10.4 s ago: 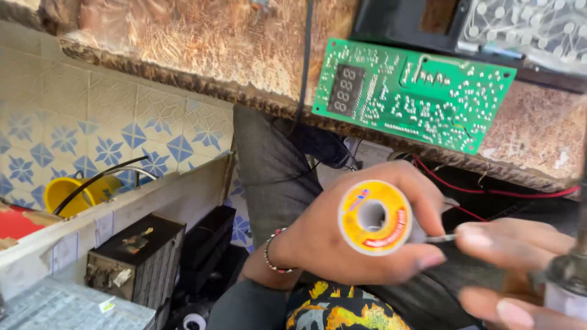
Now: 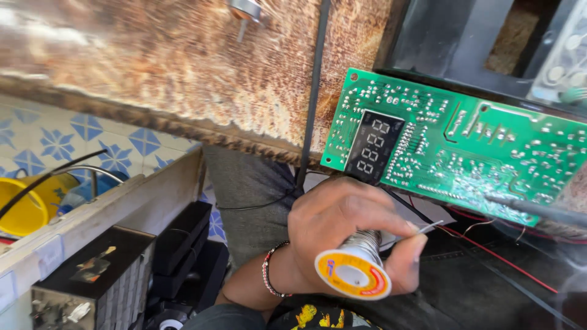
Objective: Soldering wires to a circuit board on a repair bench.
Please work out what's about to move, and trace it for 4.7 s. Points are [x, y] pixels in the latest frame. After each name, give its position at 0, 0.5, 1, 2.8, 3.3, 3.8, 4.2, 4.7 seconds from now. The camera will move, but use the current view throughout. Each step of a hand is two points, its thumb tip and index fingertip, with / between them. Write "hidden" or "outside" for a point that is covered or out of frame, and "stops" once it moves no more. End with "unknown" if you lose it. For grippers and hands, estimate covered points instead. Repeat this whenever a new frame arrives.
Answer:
solder spool with yellow label: [355, 266] [130, 85] [73, 31] stops
soldering iron: hidden hidden [574, 269] hidden hidden hidden outside outside
thin bare wire strand: hidden hidden hidden [465, 246] [478, 240] [488, 239] [528, 264] [530, 257]
left hand: [421, 233]/[407, 225] [168, 92]/[41, 74] outside [523, 265]/[520, 253] [522, 266]/[519, 248] [523, 272]/[518, 255] [547, 287]/[533, 265] [528, 269]/[521, 254]

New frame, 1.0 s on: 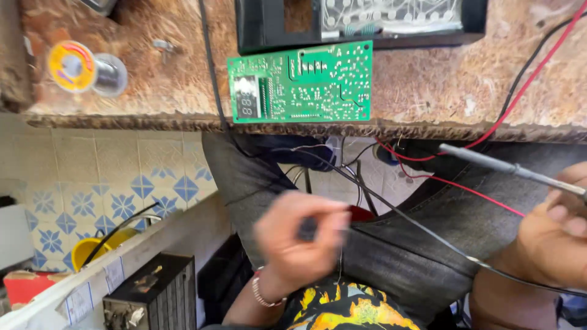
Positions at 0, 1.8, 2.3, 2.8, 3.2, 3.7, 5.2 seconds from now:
soldering iron: [532, 174] hidden hidden hidden [495, 109] [513, 115] [499, 117]
thin bare wire strand: hidden [360, 150] [366, 142] [364, 136] [389, 142] [395, 139] [383, 137]
left hand: [338, 210]/[340, 210] [399, 149]/[403, 144] [398, 149]/[400, 141] [392, 150]/[393, 143] [400, 151]/[401, 144] [392, 146]/[393, 141] [386, 145]/[387, 141]

